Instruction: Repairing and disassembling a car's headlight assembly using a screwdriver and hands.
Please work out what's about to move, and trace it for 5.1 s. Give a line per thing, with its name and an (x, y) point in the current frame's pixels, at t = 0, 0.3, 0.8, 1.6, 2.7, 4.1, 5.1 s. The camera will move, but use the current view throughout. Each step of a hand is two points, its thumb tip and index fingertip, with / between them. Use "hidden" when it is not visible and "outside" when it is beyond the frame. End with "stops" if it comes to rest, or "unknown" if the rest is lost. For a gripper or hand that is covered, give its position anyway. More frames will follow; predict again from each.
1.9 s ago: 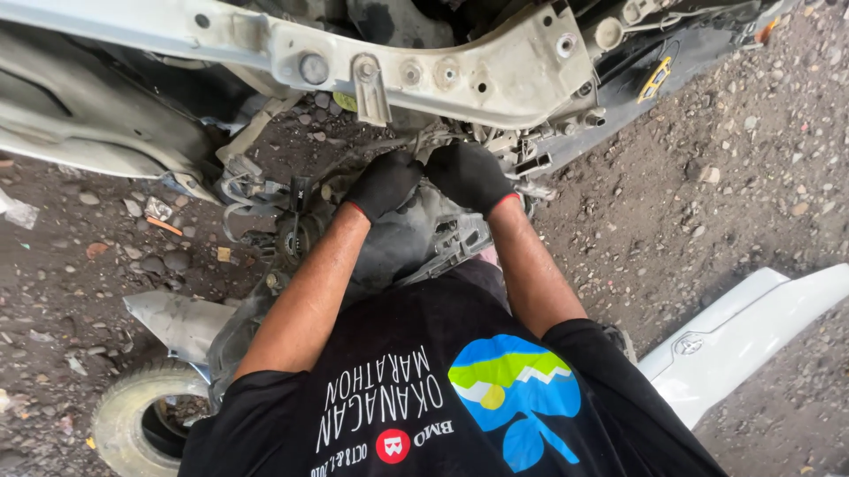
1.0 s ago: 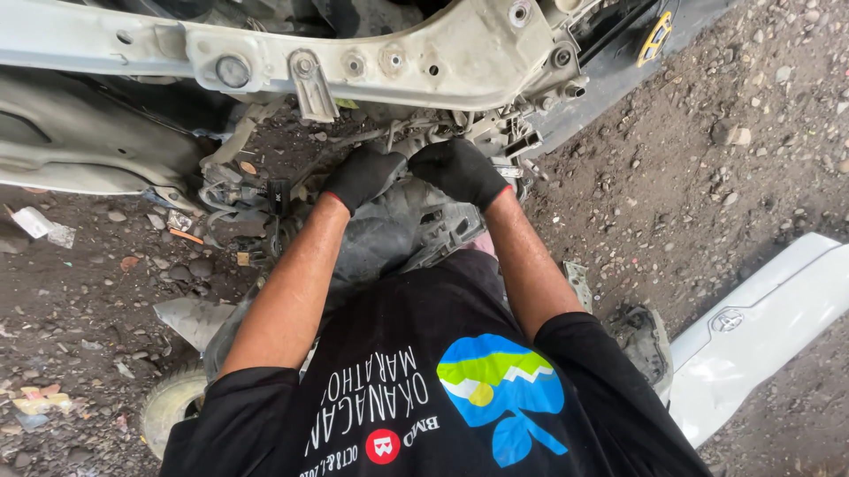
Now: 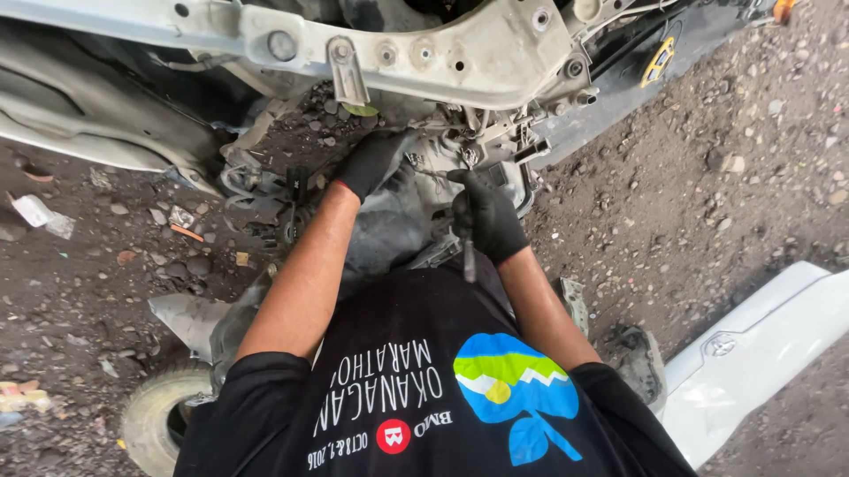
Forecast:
flat screwdriver with dark handle: (468, 252) (427, 160) hidden hidden (423, 184) hidden hidden
left hand: (411, 132)/(413, 155) (406, 140)/(413, 138) (409, 137)/(412, 135) (414, 124)/(414, 125) (412, 142)/(410, 125) (412, 157)/(413, 122) (417, 163)/(407, 119)
right hand: (469, 175)/(447, 182) (440, 171)/(436, 153) (403, 171)/(427, 156) (399, 163)/(412, 147) (424, 196)/(426, 187) (410, 179)/(412, 161) (427, 164)/(430, 138)

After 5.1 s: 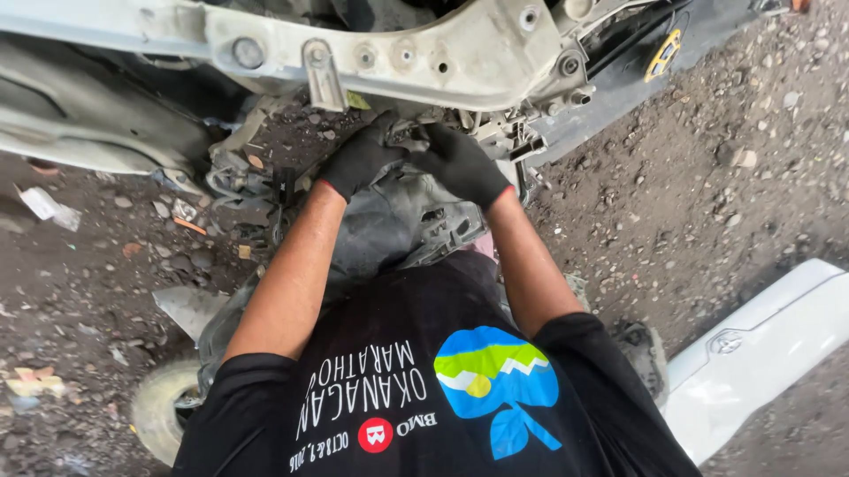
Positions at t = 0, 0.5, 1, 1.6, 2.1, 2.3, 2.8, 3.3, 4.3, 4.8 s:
flat screwdriver with dark handle: hidden (451, 194) (450, 193) (471, 170) (431, 191) (415, 192) (428, 210) (431, 199) (440, 197) (446, 203)
left hand: (408, 155)/(399, 109) (409, 154)/(401, 105) (410, 153)/(408, 111) (410, 152)/(407, 106) (409, 148)/(400, 103) (410, 147)/(400, 103) (417, 144)/(397, 107) (418, 144)/(400, 102) (413, 123)/(413, 116) (415, 143)/(406, 105)
right hand: (412, 157)/(417, 130) (453, 228)/(442, 212) (462, 216)/(456, 207) (466, 209)/(473, 179) (410, 218)/(422, 184) (425, 207)/(428, 207) (413, 233)/(430, 201) (424, 218)/(420, 208) (434, 221)/(428, 212) (456, 227)/(458, 196)

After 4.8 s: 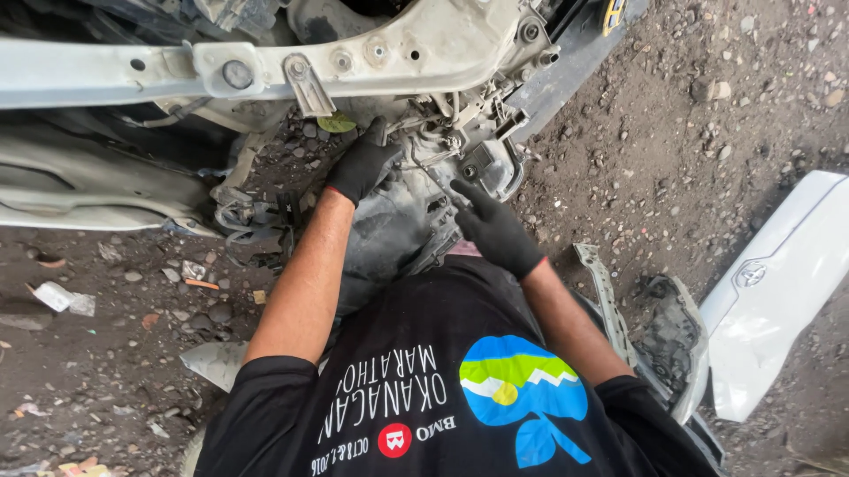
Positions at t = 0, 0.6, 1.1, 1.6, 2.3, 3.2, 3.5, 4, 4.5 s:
flat screwdriver with dark handle: (444, 193) (435, 153) (430, 152) (412, 147) (397, 143) (407, 148) (418, 138) (429, 163) (395, 149)
wiring harness with plug: hidden hidden hidden (392, 137) (388, 144) (389, 153) (366, 135) (312, 115) (337, 145)
left hand: (400, 148)/(384, 117) (405, 146)/(386, 116) (404, 146)/(386, 116) (397, 143)/(401, 130) (406, 161)/(398, 145) (401, 165)/(391, 141) (377, 144)/(373, 124) (318, 119)/(312, 109) (344, 149)/(340, 146)
right hand: (459, 213)/(453, 185) (465, 163)/(445, 151) (458, 159)/(443, 149) (423, 136)/(422, 144) (421, 135)/(426, 136) (436, 145)/(432, 150) (433, 159)/(429, 150) (440, 181)/(442, 163) (397, 170)/(400, 148)

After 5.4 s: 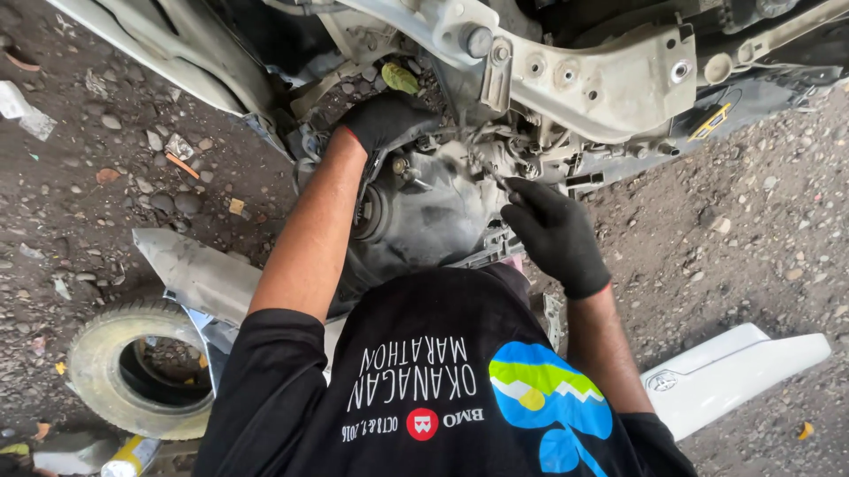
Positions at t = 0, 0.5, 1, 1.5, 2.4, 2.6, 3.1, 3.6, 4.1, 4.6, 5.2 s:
flat screwdriver with dark handle: (507, 188) (461, 165) (447, 164) (449, 170) (421, 150) (415, 146) (448, 178) (461, 185) (459, 189) (467, 188) (467, 184)
left hand: (439, 120)/(432, 120) (437, 136)/(430, 132) (444, 138)/(433, 131) (445, 139)/(432, 130) (443, 131)/(436, 132) (447, 136)/(439, 132) (449, 133)/(432, 125) (447, 135)/(437, 128) (452, 134)/(433, 132) stops
right hand: (511, 203)/(512, 180) (491, 175)/(477, 172) (472, 176)/(465, 175) (468, 179)/(457, 177) (427, 154)/(433, 158) (433, 168)/(437, 169) (471, 187)/(460, 190) (479, 207)/(473, 204) (468, 215)/(472, 212) (475, 201)/(479, 225) (477, 203)/(474, 216)

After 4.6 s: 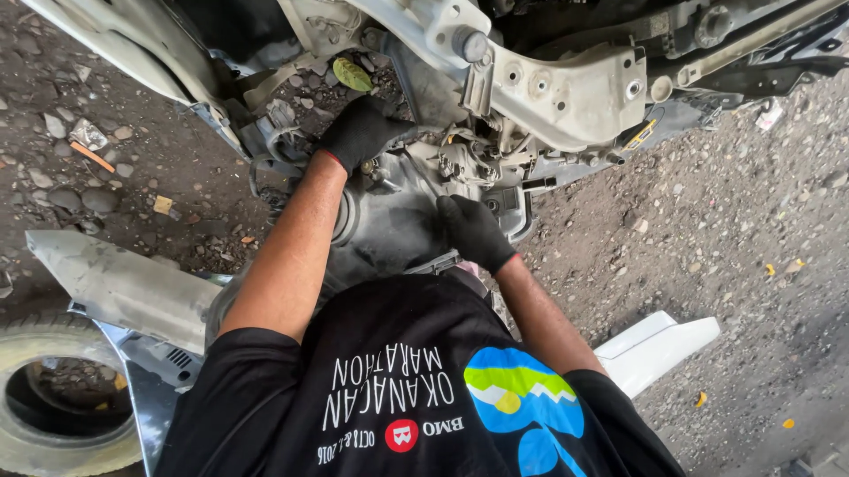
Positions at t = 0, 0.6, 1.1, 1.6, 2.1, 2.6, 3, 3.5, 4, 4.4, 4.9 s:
right hand: (441, 201)/(443, 224) (443, 202)/(438, 215) (445, 195)/(448, 203) (435, 197)/(445, 211) (428, 196)/(429, 213) (438, 194)/(442, 212) (435, 195)/(445, 209) (419, 214)/(416, 213) (429, 204)/(427, 217) (434, 199)/(414, 212) (432, 204)/(436, 210)

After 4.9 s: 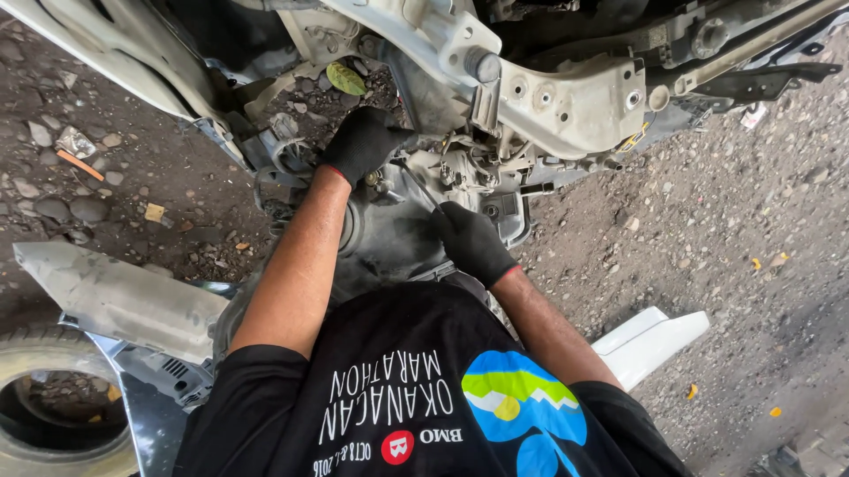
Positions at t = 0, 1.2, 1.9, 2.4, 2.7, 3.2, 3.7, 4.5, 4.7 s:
flat screwdriver with dark handle: (428, 195) (437, 176) (408, 164) (369, 207) (369, 206) (362, 208) (369, 209) (330, 131) (315, 133)
small LED bulb driver box with wires: hidden hidden (270, 247) (268, 209) (282, 220) (288, 235) (291, 218) (341, 204) (354, 200)
left hand: (415, 136)/(391, 131) (365, 165)/(365, 156) (258, 256)/(248, 244) (254, 221)/(246, 198) (255, 233)/(258, 216) (260, 251)/(260, 226) (264, 239)/(270, 208) (284, 233)/(306, 208) (308, 222)/(315, 203)
right hand: (434, 216)/(438, 221) (444, 201)/(446, 194) (409, 184)/(404, 164) (387, 222)/(370, 196) (383, 223)/(365, 199) (392, 234)/(366, 204) (389, 233)/(369, 199) (317, 171)/(319, 166) (315, 172)/(318, 158)

